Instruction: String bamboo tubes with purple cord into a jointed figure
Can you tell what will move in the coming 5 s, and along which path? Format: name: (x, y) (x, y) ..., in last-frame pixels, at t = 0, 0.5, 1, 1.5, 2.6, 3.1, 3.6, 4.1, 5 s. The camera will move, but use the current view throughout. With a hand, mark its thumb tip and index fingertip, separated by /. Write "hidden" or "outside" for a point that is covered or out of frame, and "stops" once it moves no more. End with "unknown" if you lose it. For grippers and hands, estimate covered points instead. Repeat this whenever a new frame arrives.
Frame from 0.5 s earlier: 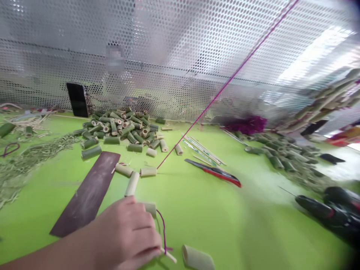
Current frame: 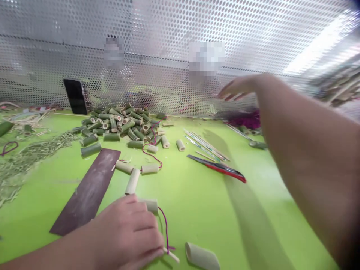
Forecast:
pale slant-cut bamboo tube: (202, 256) (202, 256) (199, 255) (177, 219) (167, 234) (162, 223) (166, 228) (154, 246) (154, 234)
left hand: (165, 248)/(159, 250) (163, 246)/(159, 250) (158, 228)/(159, 229) (162, 225)/(155, 218) (157, 228)/(156, 224) (147, 210)/(146, 217) (151, 217)/(153, 218) (155, 257)/(156, 228) (137, 167)/(133, 165)
right hand: (227, 84)/(216, 102) (240, 76)/(228, 103) (190, 259)/(192, 242) (167, 228)/(169, 215) (157, 253)/(152, 228) (176, 218)/(176, 225) (194, 207)/(203, 210) (171, 245)/(166, 237) (172, 182)/(173, 186)

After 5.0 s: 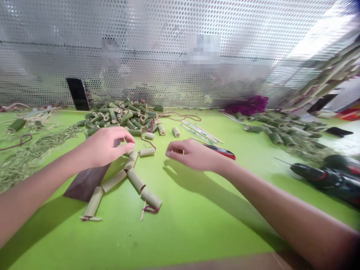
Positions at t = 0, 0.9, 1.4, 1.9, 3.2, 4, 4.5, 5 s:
jointed bamboo tube figure: (131, 162) (129, 174) (129, 174) (126, 173) (127, 165) (127, 176) stops
long purple cord: (172, 116) (168, 113) (160, 112) (174, 111) (177, 116) (176, 123) (183, 140) (202, 145)
left hand: (135, 145)/(133, 146) (144, 158)/(144, 157) (143, 158)/(141, 157) (143, 157)/(140, 156) (136, 138)/(136, 141) (146, 157)/(145, 151) (144, 157)/(142, 157) (145, 157)/(141, 155)
right hand: (168, 159)/(169, 164) (153, 129)/(151, 128) (161, 102)/(162, 106) (178, 100)/(184, 101) (155, 142)/(153, 143) (152, 149)/(153, 151) (189, 138)/(204, 145) unknown

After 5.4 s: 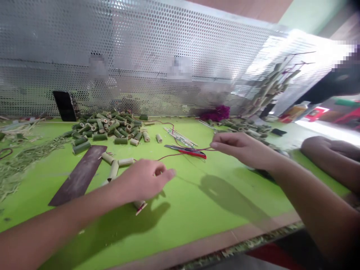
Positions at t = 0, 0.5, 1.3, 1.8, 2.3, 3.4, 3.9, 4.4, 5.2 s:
long purple cord: (194, 150) (194, 166) (161, 147) (163, 143) (160, 155) (148, 161) (146, 163) (148, 162) (163, 153)
red and black utility knife: (189, 151) (189, 151) (187, 136) (220, 142) hidden (153, 142) (151, 146) (150, 146) (188, 125)
left hand: (170, 165)/(163, 178) (142, 146)/(148, 148) (123, 154)/(116, 166) (129, 142)/(125, 156) (128, 142)/(129, 154) (130, 145)/(128, 154) (135, 150)/(131, 160) (135, 155)/(127, 164) (137, 158)/(130, 172)
right hand: (209, 143)/(223, 151) (212, 175)/(226, 182) (184, 139)/(186, 139) (205, 130)/(212, 144) unknown

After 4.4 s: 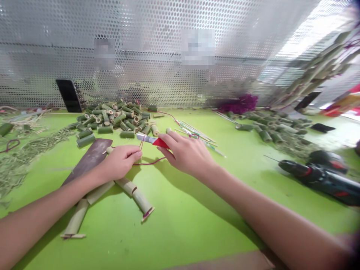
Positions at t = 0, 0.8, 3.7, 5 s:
long purple cord: (156, 161) (174, 153) (142, 62) (169, 96)
red and black utility knife: (159, 142) (206, 118) (198, 120) (198, 120)
left hand: (142, 153)/(133, 163) (144, 157)/(136, 171) outside/(169, 42) (89, 165)/(94, 171)
right hand: (160, 145)/(161, 140) (207, 116)/(205, 122) (117, 90)/(120, 113) (167, 86)/(168, 87)

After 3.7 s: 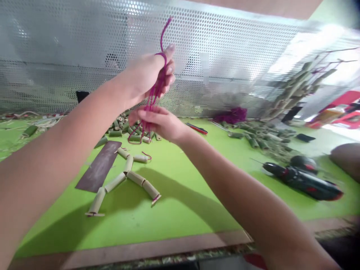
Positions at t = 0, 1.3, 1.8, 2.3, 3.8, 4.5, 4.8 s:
long purple cord: (156, 89) (170, 107) (171, 119) stops
short thin bamboo stick: hidden (193, 157) (193, 157) (193, 157) (193, 157) (187, 161) (136, 169)
left hand: (157, 46)/(174, 78) (105, 161)/(108, 167) (107, 165)/(111, 170) unknown
right hand: (138, 104)/(137, 120) (169, 99)/(169, 100) unknown

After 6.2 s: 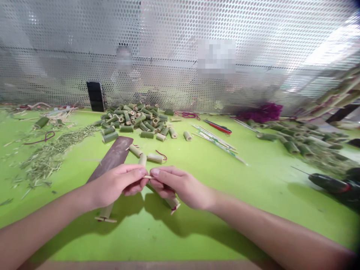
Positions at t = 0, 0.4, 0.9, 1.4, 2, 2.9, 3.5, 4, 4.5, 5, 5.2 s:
short thin bamboo stick: (148, 177) (153, 185) (127, 150) (129, 154) (133, 154) (138, 159) (142, 163) (154, 164) (155, 171) (130, 139) (120, 164)
snapped-off bamboo stick piece: hidden hidden (163, 152) (183, 129) hidden hidden hidden hidden hidden hidden hidden
left hand: (148, 168)/(139, 190) (153, 173)/(142, 196) (130, 149)/(132, 150) (132, 154)/(137, 147) (134, 156)/(138, 151) (140, 144)/(137, 151) (166, 154)/(170, 160) (163, 167)/(168, 173) (160, 172)/(159, 181) (119, 134)/(120, 142) (91, 121)/(92, 129)
right hand: (148, 169)/(160, 186) (157, 160)/(167, 177) (162, 152)/(160, 155) (178, 132)/(178, 136) (134, 96)/(132, 101) (227, 130)/(227, 127) (208, 120)/(205, 120) (165, 158)/(164, 172) (167, 166)/(175, 180) (120, 125)/(135, 140) (105, 152)/(120, 159)

